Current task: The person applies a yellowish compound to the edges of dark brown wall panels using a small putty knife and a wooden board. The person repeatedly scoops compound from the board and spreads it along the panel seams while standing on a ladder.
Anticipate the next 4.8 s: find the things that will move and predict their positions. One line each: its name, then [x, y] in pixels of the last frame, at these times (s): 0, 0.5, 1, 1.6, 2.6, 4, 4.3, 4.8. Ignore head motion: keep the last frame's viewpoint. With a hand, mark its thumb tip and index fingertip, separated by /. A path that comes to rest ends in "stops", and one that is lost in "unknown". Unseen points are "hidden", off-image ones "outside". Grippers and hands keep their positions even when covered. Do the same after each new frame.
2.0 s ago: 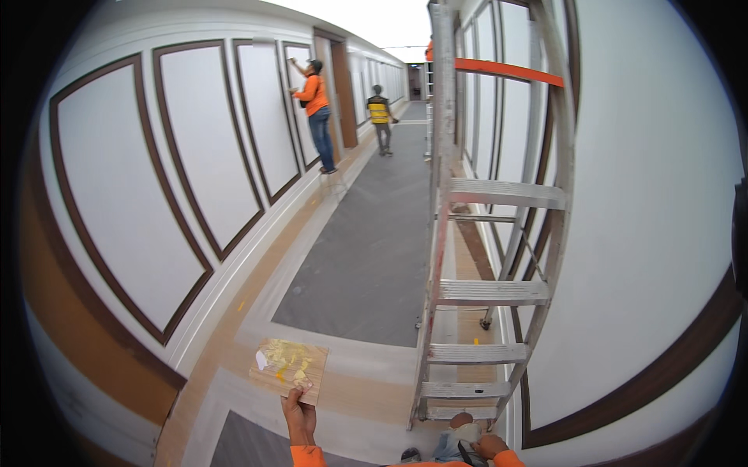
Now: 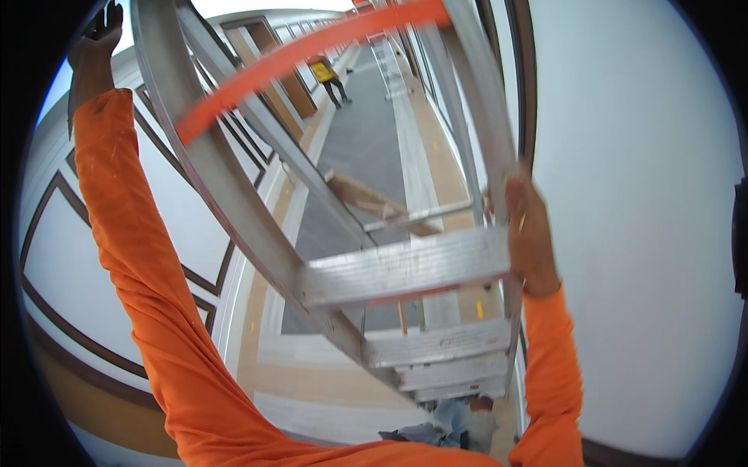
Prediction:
wooden board with yellowish compound: hidden hidden outside [115, 30] outside hidden hidden hidden
right hand: [510, 176]/[496, 164] [510, 193]/[496, 179] [511, 192]/[491, 178] [519, 211]/[493, 210] unknown

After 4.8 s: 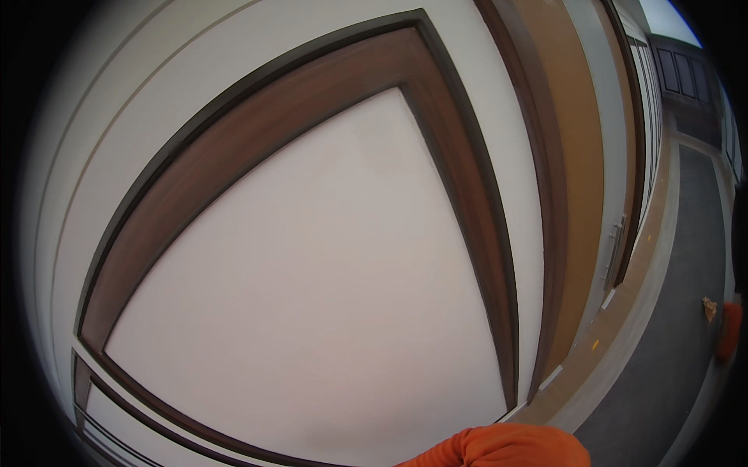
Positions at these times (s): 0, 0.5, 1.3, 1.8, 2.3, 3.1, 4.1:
small flat putty knife: hidden hidden outside outside [249, 454] [260, 456] [260, 453]
right hand: outside outside outside outside [258, 446]/[244, 446] [266, 444]/[255, 448] [268, 442]/[257, 447]

